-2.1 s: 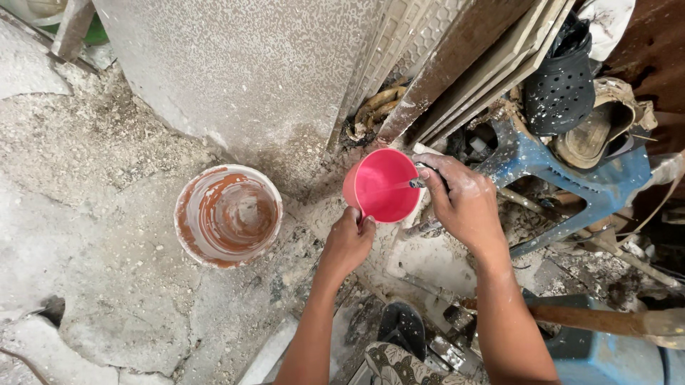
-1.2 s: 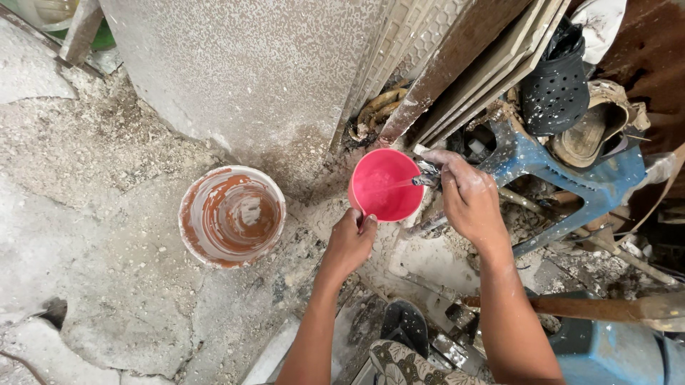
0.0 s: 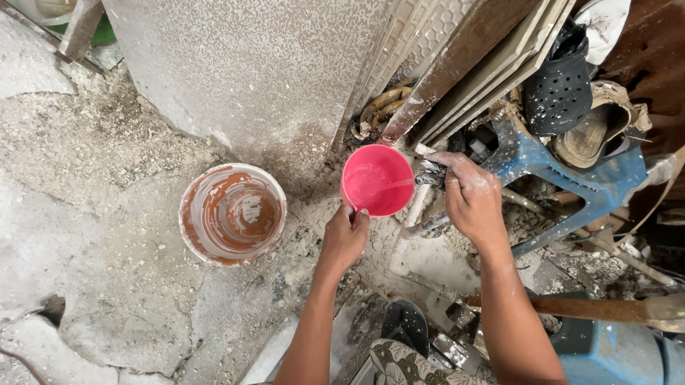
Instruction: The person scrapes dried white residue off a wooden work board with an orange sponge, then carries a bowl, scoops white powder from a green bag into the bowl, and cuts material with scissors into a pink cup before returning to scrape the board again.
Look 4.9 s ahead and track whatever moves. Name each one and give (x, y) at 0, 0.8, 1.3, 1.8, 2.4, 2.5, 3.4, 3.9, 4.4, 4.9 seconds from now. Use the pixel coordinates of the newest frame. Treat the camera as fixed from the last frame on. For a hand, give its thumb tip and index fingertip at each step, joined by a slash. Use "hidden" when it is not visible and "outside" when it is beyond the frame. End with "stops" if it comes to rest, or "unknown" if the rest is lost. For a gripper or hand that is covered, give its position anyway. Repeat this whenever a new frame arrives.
black faucet handle: (432, 168) (430, 168) (429, 167) (430, 169) (429, 172) (430, 173) (438, 180) (435, 179) (435, 178) (444, 176)
right hand: (454, 172)/(434, 156) (451, 173)/(430, 157) (451, 173)/(430, 155) (452, 174)/(429, 156) (453, 175)/(430, 160) (452, 175)/(428, 161) (458, 193)/(439, 200) (458, 188)/(441, 197) (459, 186)/(441, 193) (435, 178)/(445, 173)

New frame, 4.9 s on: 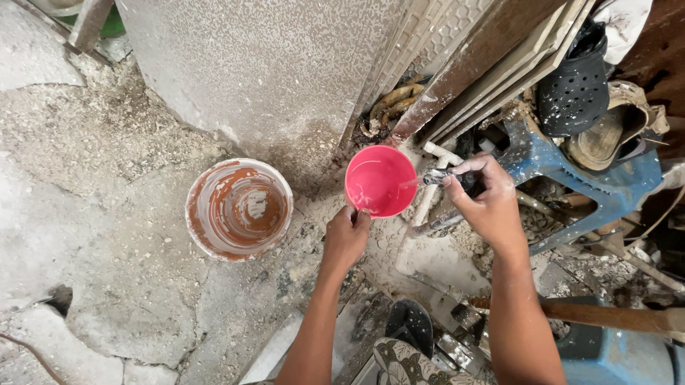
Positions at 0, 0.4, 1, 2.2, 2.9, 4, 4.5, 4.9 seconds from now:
pink plastic dipper cup: (381, 182) (385, 180) (384, 179) (194, 224) (119, 229) hidden outside outside
black faucet handle: (458, 178) (446, 172) (447, 178) (455, 194) stops
left hand: (364, 211)/(363, 224) (367, 211)/(369, 225) (366, 209)/(368, 223) (211, 255)/(204, 266) (173, 263)/(168, 270) unknown
right hand: (448, 180)/(459, 174) (455, 172)/(452, 168) (464, 187)/(452, 197) (301, 239)/(297, 236) (306, 223)/(299, 223) (376, 254)/(365, 244) (331, 224)/(323, 221) (252, 201)/(269, 201)

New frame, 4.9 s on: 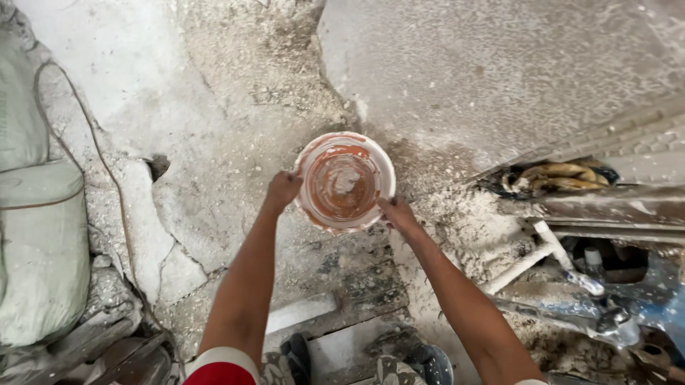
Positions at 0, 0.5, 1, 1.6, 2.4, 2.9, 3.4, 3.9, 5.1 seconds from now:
orange bowl crusted with white plaster: (344, 182) (340, 271) outside hidden hidden hidden hidden outside outside
left hand: (311, 168)/(302, 177) (286, 273)/(274, 286) outside unknown
right hand: (366, 186)/(375, 193) (392, 262)/(403, 274) (347, 302)/outside unknown

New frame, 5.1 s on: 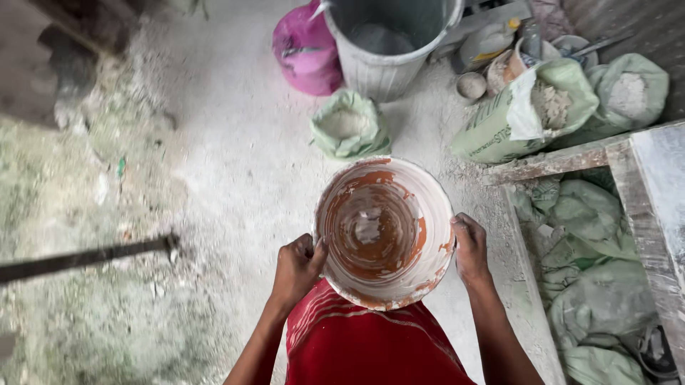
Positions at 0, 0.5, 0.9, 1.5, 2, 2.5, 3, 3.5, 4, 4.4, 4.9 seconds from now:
orange bowl crusted with white plaster: (384, 232) (357, 176) (318, 206) (358, 208) (361, 193) stops
open green bag of white powder: (349, 126) (349, 126) (349, 126) (349, 126) (349, 126) (356, 152) (356, 152) (351, 149) stops
left hand: (326, 240)/(312, 263) (318, 169)/(307, 169) (296, 185)/(299, 184) (345, 195)/(344, 191) (333, 199)/(341, 194) (345, 133)/(361, 118) (349, 133)/(364, 125) (353, 135)/(362, 120) (352, 160)/(362, 149) (351, 158)/(361, 147) (343, 135)/(358, 127)
right hand: (454, 221)/(455, 235) (414, 246)/(400, 250) (338, 278)/(336, 270) (369, 251)/(363, 248) (398, 222)/(404, 224) (366, 141)/(372, 145) (349, 164)/(356, 174) (362, 147)/(361, 143) (372, 193)/(377, 186) (371, 212)/(378, 206) (360, 152)/(364, 147)

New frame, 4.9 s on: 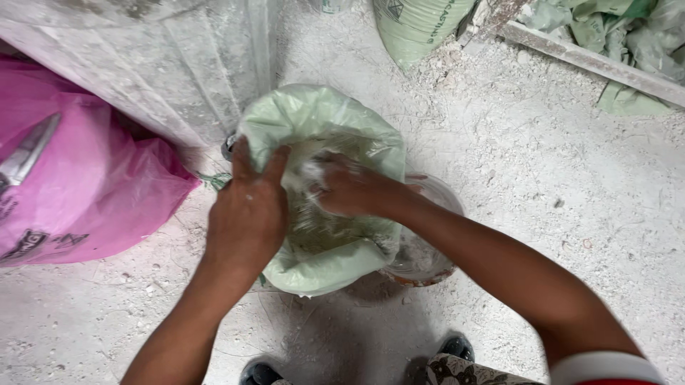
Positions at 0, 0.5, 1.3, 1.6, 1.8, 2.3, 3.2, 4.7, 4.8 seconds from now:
left hand: (273, 192)/(279, 144) (284, 191)/(288, 145) (345, 204)/(327, 157) (355, 207)/(334, 168) (348, 202)/(326, 164) (269, 194)/(290, 153) (294, 187)/(284, 151) (271, 209)/(295, 159) (278, 207)/(298, 158)
right hand: (323, 184)/(311, 172) (321, 231)/(317, 221) (432, 176)/(402, 167) (422, 207)/(404, 198) (412, 209)/(397, 204) (353, 187)/(352, 187) (321, 203)/(317, 208) (310, 179)/(316, 152) (311, 181)/(323, 148)

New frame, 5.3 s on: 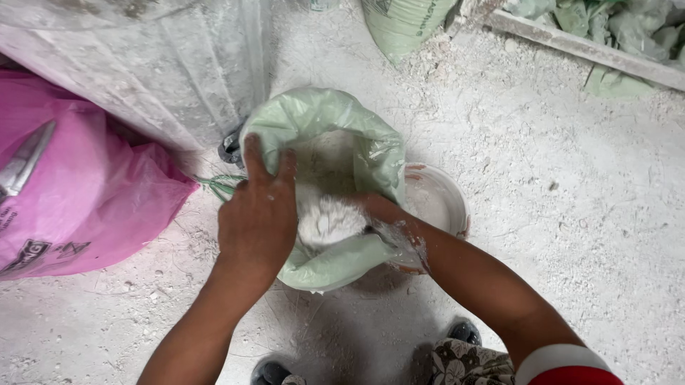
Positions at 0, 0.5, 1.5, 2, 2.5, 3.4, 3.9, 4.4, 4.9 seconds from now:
orange bowl crusted with white plaster: (428, 212) (428, 212) (428, 212) (428, 212) (428, 212) (428, 212) (428, 212) (430, 213) (533, 307)
open green bag of white powder: (323, 189) (319, 188) (315, 186) (317, 189) (316, 187) (308, 186) (287, 182) (290, 195) (290, 195)
left hand: (276, 194)/(283, 150) (306, 183)/(286, 141) (325, 186)/(315, 149) (322, 193)/(310, 153) (329, 198)/(313, 155) (400, 320)/(419, 293) (371, 247)/(371, 204) (380, 246)/(369, 238) (414, 351)/(403, 365)
right hand: (312, 212)/(311, 212) (393, 160)/(370, 161) (418, 165)/(414, 167) (306, 217)/(310, 199) (355, 191)/(347, 190) (414, 238)/(400, 231) (428, 215)/(421, 205) (435, 205)/(442, 204) (504, 293)/(520, 296)

